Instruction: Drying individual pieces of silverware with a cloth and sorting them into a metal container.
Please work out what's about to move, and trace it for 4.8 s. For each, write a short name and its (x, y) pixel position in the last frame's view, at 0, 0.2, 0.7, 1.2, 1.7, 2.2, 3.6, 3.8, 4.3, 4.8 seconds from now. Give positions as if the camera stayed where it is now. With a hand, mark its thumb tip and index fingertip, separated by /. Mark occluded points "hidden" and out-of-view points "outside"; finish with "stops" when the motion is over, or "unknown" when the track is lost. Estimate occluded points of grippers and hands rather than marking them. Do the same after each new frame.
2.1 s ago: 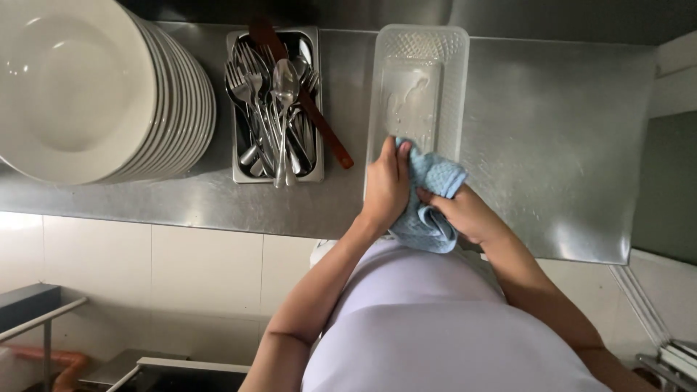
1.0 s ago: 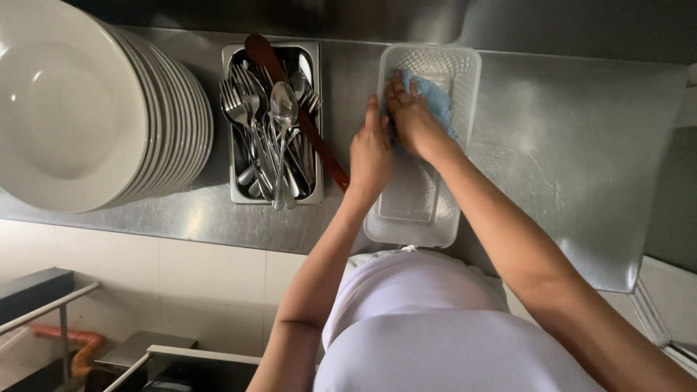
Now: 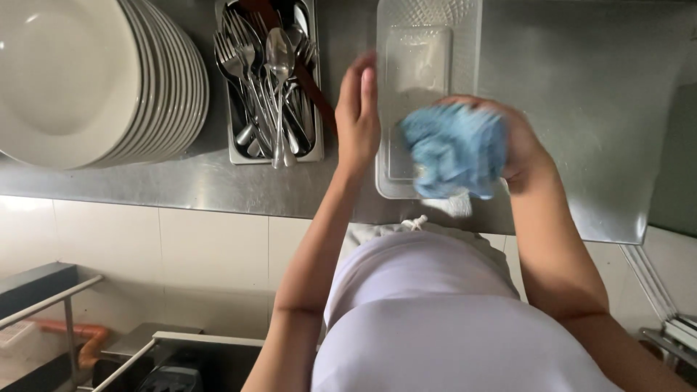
clear plastic container: (428, 89) (428, 89) (428, 89) (432, 110) (425, 102) (439, 122) (478, 111) (470, 98) (498, 94) (500, 94)
blue cloth: (453, 150) (470, 144) (442, 133) (428, 93) (413, 169) (453, 140) (438, 133) (473, 119) (419, 134) (498, 67)
left hand: (369, 76)/(360, 51) (405, 117)/(419, 107) (395, 104)/(389, 99) (391, 121)/(374, 92) (381, 116)/(368, 90) (417, 151)/(380, 124) (377, 76)/(381, 46) (371, 96)/(356, 49) (402, 113)/(413, 82) (395, 109)/(417, 80)
right hand: (449, 141)/(420, 137) (524, 68)/(454, 109) (453, 124)/(453, 109) (388, 127)/(395, 70) (421, 191)/(398, 185) (457, 143)/(447, 124) (460, 147)/(435, 132) (486, 143)/(474, 119) (407, 142)/(412, 130) (515, 69)/(505, 58)

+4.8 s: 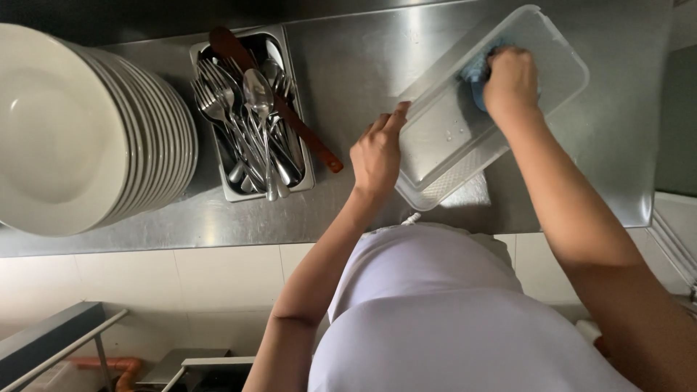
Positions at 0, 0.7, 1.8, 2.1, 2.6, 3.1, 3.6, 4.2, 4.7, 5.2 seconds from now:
clear plastic container: (487, 107) (467, 100) (451, 112) (447, 114) (452, 121) (463, 106) (517, 93) (437, 60) (397, 87) (421, 74)
blue cloth: (484, 72) (423, 163) (420, 88) (437, 118) (487, 157) (607, 96) outside (470, 79) (456, 49) (366, 143)
left hand: (387, 131)/(404, 101) (391, 148)/(379, 109) (365, 65)/(372, 43) (361, 80)/(369, 44) (381, 78)/(386, 49) (510, 209)/(525, 183) (454, 133)/(484, 92) (349, 84)/(379, 98) (301, 122)/(324, 155) (295, 117)/(325, 129)
right hand: (501, 72)/(489, 62) (417, 158)/(409, 151) (389, 104)/(378, 91) (416, 144)/(401, 123) (483, 158)/(475, 134) (671, 91)/(627, 48) outside (418, 172)/(397, 108) (433, 56)/(425, 33) (342, 182)/(323, 144)

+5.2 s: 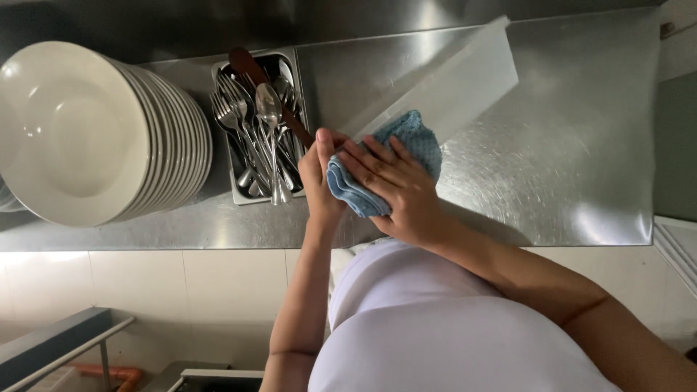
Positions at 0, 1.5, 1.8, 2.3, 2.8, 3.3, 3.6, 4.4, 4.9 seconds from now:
clear plastic container: (436, 100) (452, 103) (477, 94) (447, 110) (427, 126) (387, 123) (383, 104) (387, 111) (420, 122)
blue cloth: (383, 161) (569, 62) (608, 58) (493, 141) (503, 136) (475, 105) (432, 142) (470, 94) (507, 119)
left hand: (321, 136)/(345, 146) (353, 134)/(350, 168) (360, 146)/(364, 172) (363, 140)/(389, 94) (388, 128)/(360, 166) (295, 137)/(321, 149) (276, 132)/(309, 110) (288, 141)/(306, 126) (286, 132)/(307, 153)
right hand: (360, 196)/(344, 161) (564, 72)/(575, 48) (614, 77)/(628, 37) (465, 198)/(463, 151) (475, 171)/(476, 122) (474, 114)/(466, 113) (387, 160)/(396, 121) (459, 107)/(473, 71) (555, 105)/(505, 81)

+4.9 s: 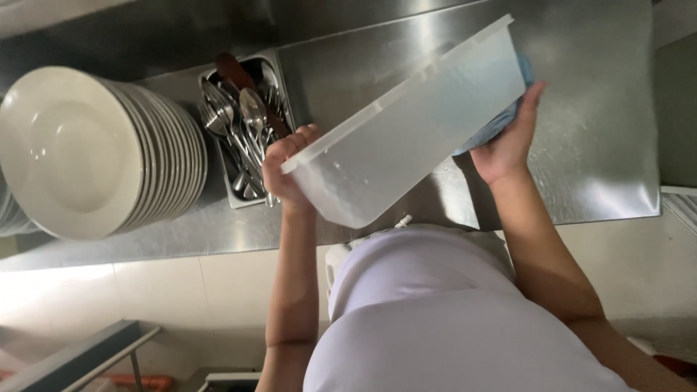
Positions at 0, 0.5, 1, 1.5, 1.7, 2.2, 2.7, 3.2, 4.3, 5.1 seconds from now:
clear plastic container: (405, 125) (400, 130) (455, 118) (464, 117) (464, 117) (472, 111) (473, 113) (467, 107) (459, 119) (469, 109)
blue cloth: (499, 107) (505, 89) (625, 71) (508, 96) (456, 121) (443, 120) (406, 163) (490, 82) (479, 98) (407, 168)
left hand: (275, 150)/(299, 168) (274, 172)/(313, 160) (380, 168)/(372, 171) (396, 140)/(391, 142) (378, 147)/(369, 113) (367, 132)/(369, 117) (367, 134)/(372, 119) (364, 133)/(369, 121) (357, 147)/(363, 121) (370, 152)/(370, 136)
right hand: (545, 88)/(492, 67) (494, 89)/(496, 75) (628, 60)/(641, 49) (510, 82)/(529, 53) (463, 121)/(457, 102) (399, 148)/(440, 108) (409, 164)/(400, 155) (485, 96)/(497, 54) (484, 118)/(461, 88) (415, 163)/(401, 151)

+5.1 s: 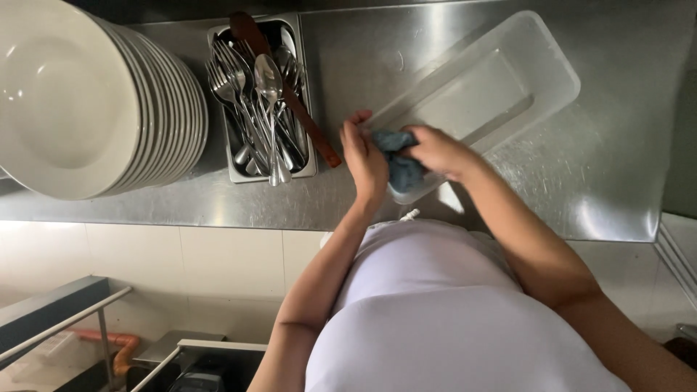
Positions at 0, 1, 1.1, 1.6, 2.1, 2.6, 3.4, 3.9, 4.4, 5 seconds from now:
clear plastic container: (470, 106) (479, 113) (479, 113) (479, 113) (471, 105) (470, 99) (478, 117) (498, 127) (497, 121) (448, 119)
blue cloth: (399, 158) (421, 126) (426, 130) (471, 107) (461, 103) (397, 134) (485, 73) (469, 77) (461, 64) (443, 169)
left hand: (364, 135)/(366, 118) (382, 146)/(390, 118) (412, 171)/(383, 106) (385, 119)/(385, 109) (384, 123)/(384, 106) (380, 117)/(383, 106) (433, 151)/(426, 142) (443, 60)/(417, 36) (431, 50)/(433, 39) (371, 61)/(376, 43)
right hand: (407, 154)/(395, 140) (448, 107)/(436, 101) (460, 86)/(445, 86) (513, 96)/(489, 83) (429, 118)/(471, 74) (392, 159)/(390, 160) (487, 62)/(498, 40) (444, 84)/(464, 60) (439, 89)/(431, 75) (449, 180)/(432, 177)

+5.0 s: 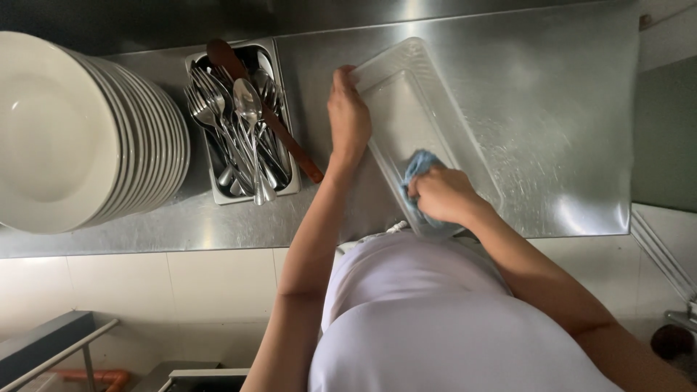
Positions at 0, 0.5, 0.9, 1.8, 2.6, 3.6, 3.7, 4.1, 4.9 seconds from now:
clear plastic container: (425, 137) (399, 125) (412, 89) (453, 48) (507, 76) stops
blue cloth: (423, 185) (462, 148) (452, 195) (425, 155) (418, 166) (427, 177) (430, 176) (427, 184) (400, 172)
left hand: (347, 86)/(351, 69) (321, 109)/(315, 76) (333, 111)/(314, 76) (358, 73)/(356, 72) (415, 185)/(395, 128) (402, 198)/(402, 168) (398, 191)/(398, 168) (409, 253)/(408, 236) (383, 209)/(368, 189)
right hand: (429, 196)/(413, 193) (489, 161)/(472, 128) (467, 182)/(460, 174) (440, 151)/(419, 127) (430, 148)/(408, 132) (474, 162)/(456, 153) (475, 158)/(458, 153) (486, 200)/(478, 191) (433, 152)/(437, 140)

